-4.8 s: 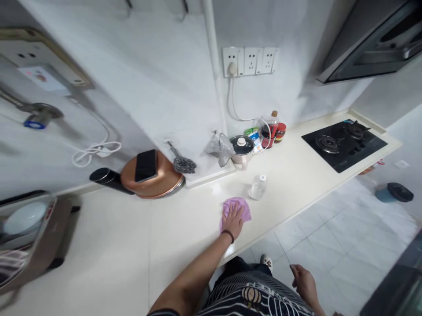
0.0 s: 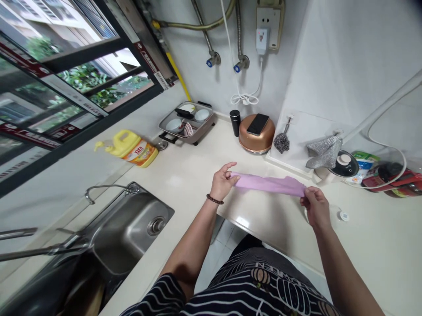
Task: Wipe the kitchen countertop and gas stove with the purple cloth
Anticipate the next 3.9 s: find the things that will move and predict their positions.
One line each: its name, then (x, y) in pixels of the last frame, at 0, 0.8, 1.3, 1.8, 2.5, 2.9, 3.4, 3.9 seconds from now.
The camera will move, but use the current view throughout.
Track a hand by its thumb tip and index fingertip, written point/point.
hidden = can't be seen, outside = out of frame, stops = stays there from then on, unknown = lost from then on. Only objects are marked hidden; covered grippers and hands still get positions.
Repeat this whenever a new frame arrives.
purple cloth: (268, 184) (265, 206) stops
left hand: (241, 178)/(236, 165) (239, 205)/(238, 199) (242, 192)/(244, 191) (241, 195)/(244, 189) (240, 198)/(239, 194) (240, 196)/(241, 190) (238, 194)/(237, 189) (242, 214)/(242, 225)
right hand: (304, 189)/(307, 193) (288, 219)/(289, 222) unknown

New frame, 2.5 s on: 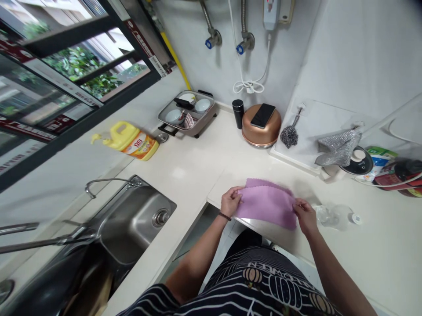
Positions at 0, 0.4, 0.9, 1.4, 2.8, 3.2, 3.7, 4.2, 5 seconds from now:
purple cloth: (266, 203) (267, 202) (268, 202) (268, 202) (284, 191) (274, 213) (272, 205) (273, 193) (263, 196)
left hand: (243, 194)/(242, 189) (243, 192)/(244, 186) (241, 189)/(240, 184) (245, 210)/(245, 220) (264, 197)/(272, 193) (262, 227)/(269, 223) (264, 202)/(267, 192) (282, 209)/(282, 193) (274, 205)/(274, 190)
right hand: (292, 204)/(295, 203) (297, 213)/(298, 214) unknown

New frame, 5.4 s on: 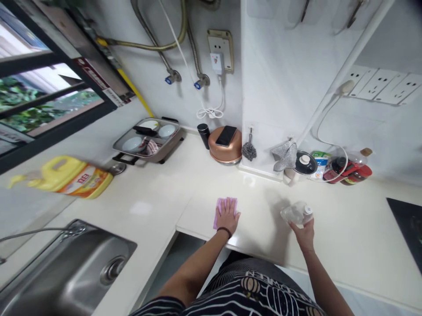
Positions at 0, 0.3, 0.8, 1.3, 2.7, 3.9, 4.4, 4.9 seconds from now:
purple cloth: (226, 212) (223, 215) (222, 216) (231, 209) (290, 207) (266, 209) (257, 231) (287, 202)
clear plastic bottle with white cap: (297, 213) (303, 213) (283, 219) (330, 231) (336, 235) stops
left hand: (237, 212)/(234, 198) (231, 215)/(231, 203) (230, 215)/(231, 204) (237, 208)/(235, 197) (298, 211)/(299, 199) (274, 214)/(275, 201) (257, 241)/(263, 235) (289, 207)/(294, 202)
right hand: (289, 219)/(305, 210) (299, 216)/(312, 207) (290, 229)/(289, 209) (321, 233)/(344, 231) (332, 291)/(330, 285) (322, 293)/(318, 286) (323, 300)/(318, 293) outside

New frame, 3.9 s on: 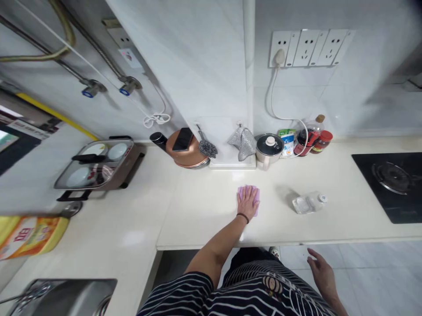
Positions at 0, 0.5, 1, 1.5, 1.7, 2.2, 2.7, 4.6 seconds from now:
purple cloth: (249, 199) (245, 223) (268, 186) (261, 216) (204, 214) (207, 209) (260, 211) (249, 217)
left hand: (257, 202)/(256, 189) (246, 232)/(252, 224) (271, 191)/(275, 184) (264, 222)/(269, 215) (209, 215)/(211, 206) (210, 212)/(213, 204) (261, 217)/(269, 210) (251, 222)/(254, 212)
right hand: (309, 257)/(308, 251) (313, 262)/(309, 256) (323, 281)/(320, 276) (314, 266)/(312, 262) (302, 253)/(300, 248) (288, 259)/(286, 254) (309, 286)/(305, 280) unknown

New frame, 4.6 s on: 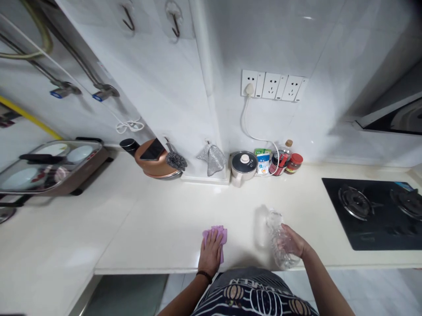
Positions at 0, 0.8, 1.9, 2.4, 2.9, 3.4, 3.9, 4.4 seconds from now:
purple cloth: (216, 240) (294, 217) (297, 187) (300, 171) (318, 210) (255, 202) (306, 200) (327, 247)
clear plastic bottle with white cap: hidden (358, 240) hidden (348, 231) (349, 232) (352, 229) (363, 236) (375, 243)
left hand: (217, 245)/(222, 234) (296, 224)/(301, 216) (301, 192)/(303, 187) (308, 175)/(306, 169) (325, 221)/(326, 211) (262, 204)/(258, 196) (312, 207)/(311, 198) (331, 261)/(336, 251)

